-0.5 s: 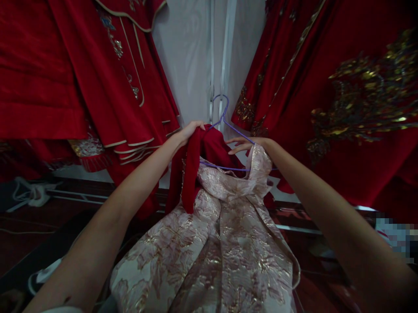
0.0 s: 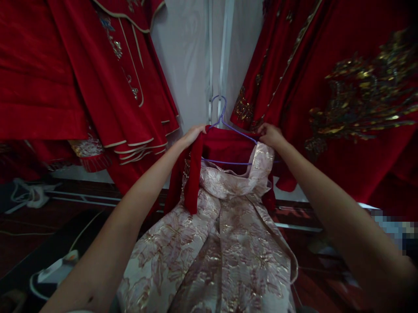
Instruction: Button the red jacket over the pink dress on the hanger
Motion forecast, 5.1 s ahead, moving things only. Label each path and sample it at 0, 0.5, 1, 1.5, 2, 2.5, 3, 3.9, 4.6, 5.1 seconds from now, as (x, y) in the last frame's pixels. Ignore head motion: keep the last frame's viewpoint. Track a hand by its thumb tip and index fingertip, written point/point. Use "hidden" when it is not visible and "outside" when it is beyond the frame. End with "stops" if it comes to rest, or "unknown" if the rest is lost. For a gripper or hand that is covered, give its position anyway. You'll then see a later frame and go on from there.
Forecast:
short red jacket with clasps: (219, 152) (220, 156) (223, 163) (220, 175) stops
left hand: (205, 130)/(206, 132) (210, 141)/(211, 140) (208, 147)/(209, 145) (216, 160)/(216, 161) (218, 168)/(213, 162) (217, 169)/(217, 167) (221, 169)/(220, 168) (218, 178)/(220, 176) (206, 184)/(207, 179) (196, 180)/(193, 173)
right hand: (262, 138)/(259, 134) (273, 157)/(271, 153) (220, 170)/(223, 168) (220, 172)/(221, 164) (223, 167)/(222, 164) (222, 165)/(220, 162) (224, 166)/(221, 159) (231, 180)/(234, 173) (213, 187)/(215, 180) (210, 190)/(208, 182)

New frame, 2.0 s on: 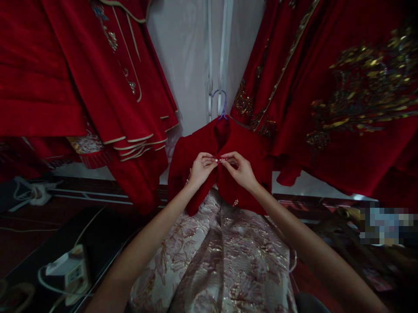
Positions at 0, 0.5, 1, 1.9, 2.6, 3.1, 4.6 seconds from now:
left hand: (218, 163)/(213, 157) (217, 163)/(217, 162) (221, 163)/(220, 162) (218, 173)/(220, 171) (206, 178)/(207, 174) (196, 174)/(193, 168) (199, 181)/(193, 175)
right hand: (223, 162)/(222, 158) (222, 159)/(221, 157) (224, 160)/(221, 154) (231, 174)/(234, 167) (213, 181)/(216, 175) (210, 185)/(209, 176) (215, 172)/(212, 171)

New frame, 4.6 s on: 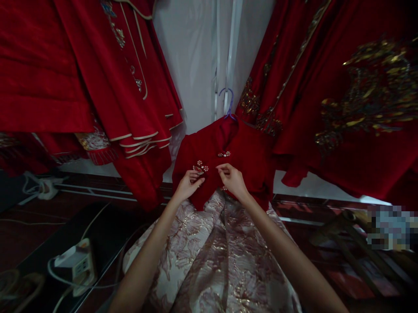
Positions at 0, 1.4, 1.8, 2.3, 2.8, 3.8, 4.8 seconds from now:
left hand: (204, 180)/(198, 174) (209, 190)/(207, 187) (212, 192)/(210, 189) (212, 191)/(210, 189) (210, 194)/(210, 191) (213, 193)/(209, 190) (203, 171)/(202, 170)
right hand: (220, 170)/(218, 169) (213, 188)/(213, 186) (217, 188)/(217, 187) (216, 187)/(215, 186) (216, 191)/(216, 186) (218, 192)/(216, 190) (224, 195)/(222, 195)

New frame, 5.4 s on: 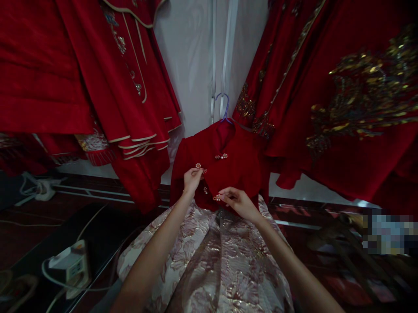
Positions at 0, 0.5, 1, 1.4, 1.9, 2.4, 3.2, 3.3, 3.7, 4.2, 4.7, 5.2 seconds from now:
pink brocade dress: (213, 247) (213, 247) (213, 247) (213, 247) (217, 231) stops
short red jacket with clasps: (220, 170) (223, 171) (227, 171) (223, 150) (225, 146) (189, 171) stops
left hand: (204, 168)/(203, 171) (225, 159)/(226, 157) (228, 157)/(228, 157) unknown
right hand: (221, 196)/(219, 195) (240, 204)/(236, 203) (235, 165)/(233, 156) (244, 140)/(249, 140) unknown

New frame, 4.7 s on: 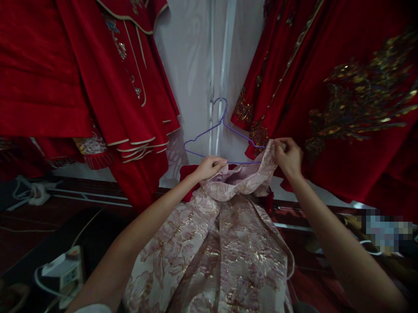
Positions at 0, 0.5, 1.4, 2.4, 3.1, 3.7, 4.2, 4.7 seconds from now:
pink brocade dress: (215, 237) (216, 235) (213, 232) (214, 235) (219, 232) (223, 232) (213, 230) (213, 230)
short red jacket with clasps: (187, 174) (187, 174) (187, 174) (187, 174) (186, 176) (206, 156) (210, 147) (217, 145)
left hand: (226, 163)/(228, 165) (193, 143)/(195, 147) (194, 139)/(196, 143) (172, 148)/(173, 153) (181, 140)/(183, 144) (211, 124)/(209, 130) (202, 131)/(200, 136) (201, 136)/(201, 139)
right hand: (283, 144)/(281, 144) (257, 137)/(258, 139) (257, 138)/(258, 139) (254, 139)/(256, 141) (256, 139)/(257, 141) (256, 137)/(259, 142) (239, 131)/(243, 132) unknown

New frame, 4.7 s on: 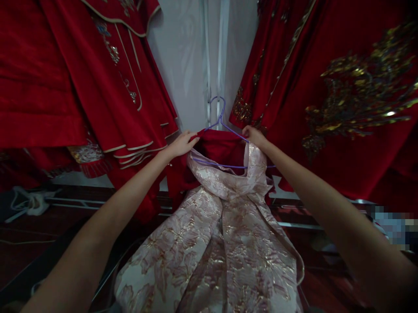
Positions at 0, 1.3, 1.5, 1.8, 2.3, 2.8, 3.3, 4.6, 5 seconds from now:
short red jacket with clasps: (216, 150) (220, 154) (220, 154) (219, 171) stops
left hand: (200, 139)/(199, 142) (190, 160)/(190, 158) (196, 166)/(195, 164) (220, 169)/(219, 168) (219, 170)/(218, 168) (218, 175)/(220, 171) (222, 173)/(223, 173) (209, 183)/(206, 183) (202, 182)/(205, 182)

